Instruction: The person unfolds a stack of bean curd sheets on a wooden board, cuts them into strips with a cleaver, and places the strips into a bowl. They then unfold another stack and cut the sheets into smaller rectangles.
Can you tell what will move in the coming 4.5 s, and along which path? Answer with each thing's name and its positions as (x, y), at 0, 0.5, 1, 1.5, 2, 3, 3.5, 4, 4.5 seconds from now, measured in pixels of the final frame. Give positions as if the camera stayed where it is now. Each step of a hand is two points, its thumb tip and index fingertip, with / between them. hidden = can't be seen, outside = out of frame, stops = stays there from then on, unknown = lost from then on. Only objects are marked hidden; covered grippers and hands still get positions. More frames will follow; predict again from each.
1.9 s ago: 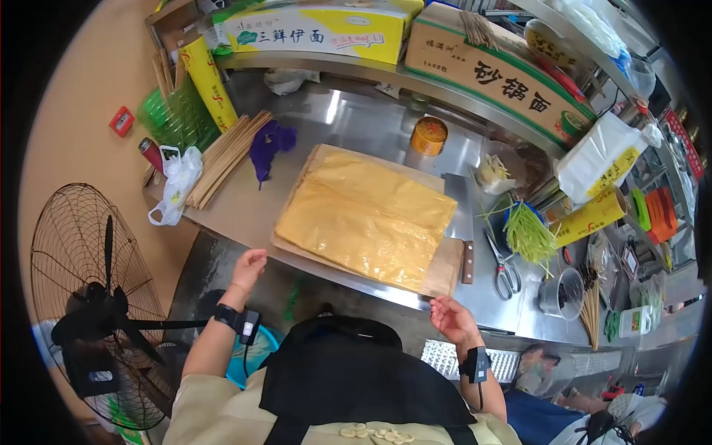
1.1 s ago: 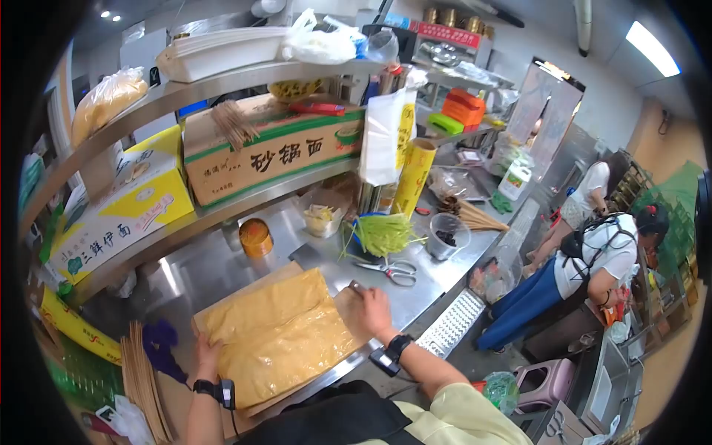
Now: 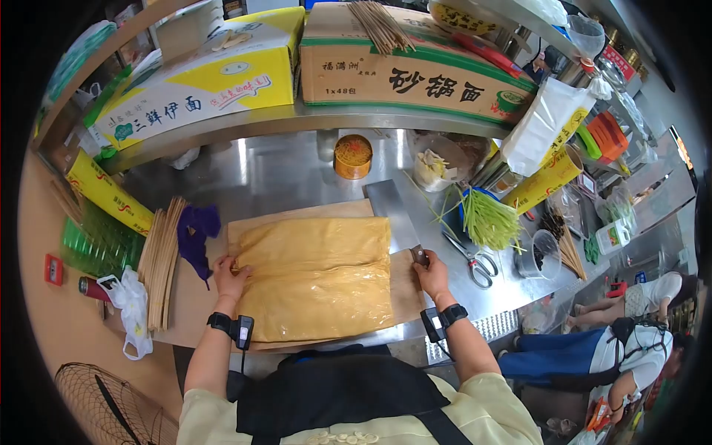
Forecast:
stack of yellow bean curd sheets: (315, 278) (314, 275) (314, 275) (314, 275) (314, 275) (301, 274) (294, 276) (292, 275) (295, 250)
cleaver with wooden handle: (398, 226) (422, 234) (423, 233) (424, 232) (393, 198) (395, 179) stops
round orange tin: (353, 157) (353, 157) (345, 146) (341, 138) stops
left hand: (248, 268)/(235, 258) (263, 299)/(257, 274) (250, 320)/(246, 300) (268, 272)/(270, 256) (263, 272)/(269, 253) (250, 272)/(258, 253) (243, 241)/(255, 233) (239, 234)/(250, 224) (235, 206)/(233, 190)
right hand: (416, 265)/(424, 251) (432, 261)/(437, 248) (360, 175)/(357, 169) (431, 266)/(435, 246) (410, 221)/(406, 207) (338, 266)/(330, 243) (327, 265)/(323, 240) (327, 251)/(322, 239) (329, 178)/(328, 177)

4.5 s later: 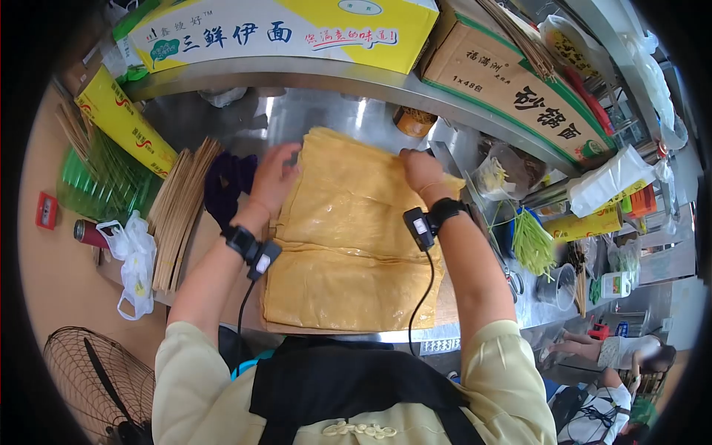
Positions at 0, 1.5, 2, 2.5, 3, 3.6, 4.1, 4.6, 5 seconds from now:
stack of yellow bean curd sheets: (356, 234) (368, 257) (376, 272) (366, 274) (343, 269) (363, 270) (353, 261) (367, 269) (350, 258)
torn strip of bean curd sheet: hidden hidden hidden hidden hidden hidden hidden (491, 287) (505, 284)
left hand: (299, 170)/(300, 150) (324, 322)/(324, 317) (345, 318)/(344, 305) (321, 347)/(307, 329) (296, 374)/(283, 359) (216, 323)/(205, 297) (227, 237)/(231, 225) (216, 258)/(214, 237) (224, 273)/(224, 260)
right hand: (408, 163)/(405, 161) (391, 308)/(383, 300) (378, 340)/(367, 329) (400, 194)/(401, 185) (395, 180)/(400, 165) (463, 196)/(460, 184) (466, 280)/(471, 276) (501, 281)/(497, 278) (520, 268)/(514, 254)

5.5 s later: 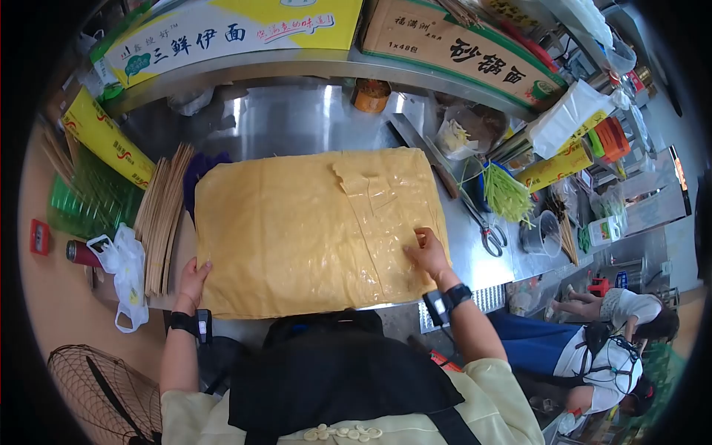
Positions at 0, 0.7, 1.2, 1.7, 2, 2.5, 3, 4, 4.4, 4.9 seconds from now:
stack of yellow bean curd sheets: (317, 234) (279, 230) (317, 235) (328, 232) (334, 230) (326, 232) (332, 233) (380, 229) (386, 228) (394, 228)
torn strip of bean curd sheet: (384, 222) (248, 243) (152, 217) stops
left hand: (209, 263)/(210, 258) (237, 240)/(241, 224) (143, 223)/(132, 215) (217, 265)/(202, 253) (217, 267)/(212, 260) (217, 258)/(214, 245) (261, 237)/(256, 202) (336, 267)/(347, 244) (349, 267)/(359, 244) (354, 266)/(362, 243)
right hand: (404, 242)/(414, 230) (270, 258)/(256, 249) (427, 241)/(436, 228) (433, 232)/(447, 227) (439, 229)/(442, 229) (437, 234)/(443, 232) (372, 226)/(372, 210) (427, 226)/(430, 224) (437, 227)/(441, 227) (443, 243)/(447, 240)

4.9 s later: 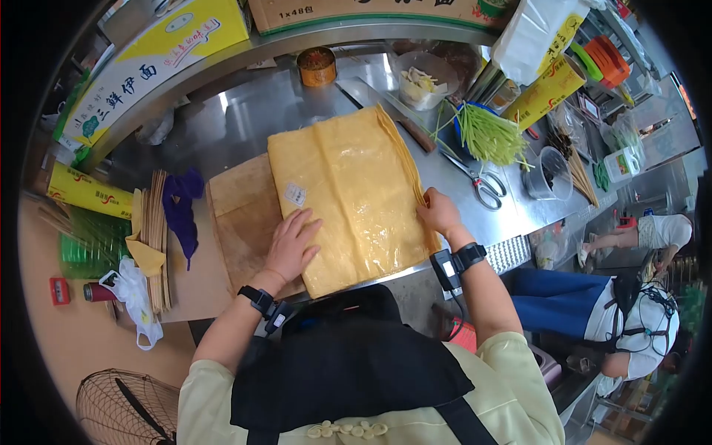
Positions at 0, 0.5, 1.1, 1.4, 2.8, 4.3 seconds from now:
stack of yellow bean curd sheets: (350, 200) (353, 199) (349, 203) (328, 215) (342, 214) (323, 218)
small white label: (295, 195) (295, 195) (295, 195) (295, 195) (337, 248) hidden
left hand: (315, 249)/(318, 223) (305, 249)/(285, 223) (299, 254)/(293, 242) (269, 260)/(262, 245) (310, 254)/(313, 234) (278, 289)/(269, 286)
right hand: (420, 205)/(426, 200) (416, 214)/(425, 208) (411, 220)/(415, 211) (396, 256)/(402, 247) (346, 253)/(340, 248) (305, 146)/(301, 124)

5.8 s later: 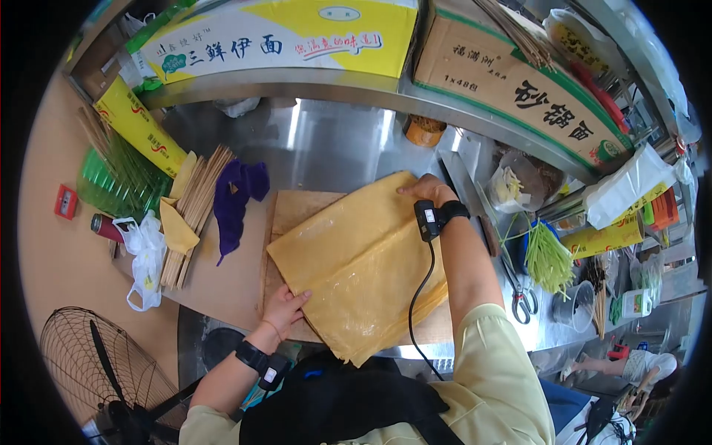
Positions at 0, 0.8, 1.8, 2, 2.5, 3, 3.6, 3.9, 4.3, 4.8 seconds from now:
stack of yellow bean curd sheets: (365, 265) (394, 277) (381, 282) (381, 283) (385, 286) (388, 284) (385, 283) (386, 278) (389, 278) (385, 273)
left hand: (309, 293)/(306, 283) (284, 276)/(277, 248) (305, 332)/(311, 315) (304, 335)/(310, 320) (322, 338)/(327, 327) (329, 342)/(337, 336) (321, 356)/(337, 338) (321, 360)/(333, 340) (304, 313)/(296, 291) (307, 309)/(304, 289)
right hand: (397, 190)/(416, 189) (513, 271)/(524, 248) (442, 335)/(444, 322) (431, 343)/(430, 330) (436, 331)/(437, 326) (440, 345)/(439, 335) (431, 357)/(435, 337) (498, 297)/(502, 286) (464, 290)/(472, 281) (463, 275)/(466, 275)

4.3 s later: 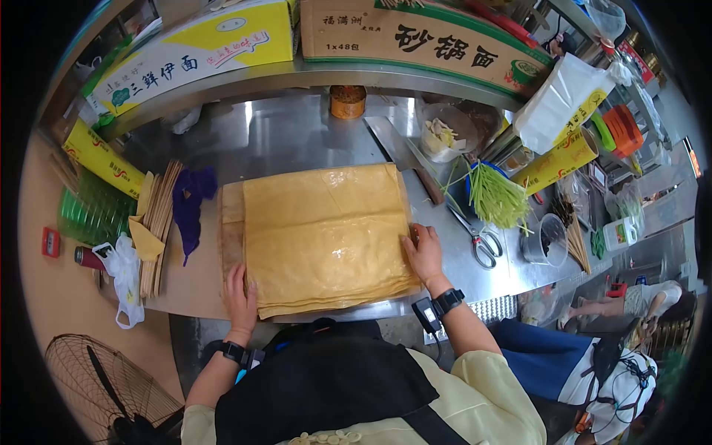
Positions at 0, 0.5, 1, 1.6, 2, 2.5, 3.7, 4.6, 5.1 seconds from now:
stack of yellow bean curd sheets: (326, 238) (325, 236) (313, 237) (320, 241) (324, 236) (324, 236) (343, 236) stops
cleaver with wooden handle: (399, 154) (399, 154) (399, 154) (399, 154) (397, 151) (409, 153) (246, 215) stops
left hand: (258, 287)/(246, 268) (261, 284)/(254, 265) (252, 285)/(245, 273) (256, 290)/(246, 268) (270, 313)/(269, 285) (249, 289)/(249, 276) (248, 189)/(245, 181) stops
right hand: (406, 238)/(413, 229) (404, 226)/(408, 225) (358, 257)/(360, 230) (378, 255)/(380, 235) (430, 194)/(432, 182) (444, 187)/(448, 174) (245, 242)/(253, 233) (250, 241)/(254, 234) (252, 243)/(256, 234)

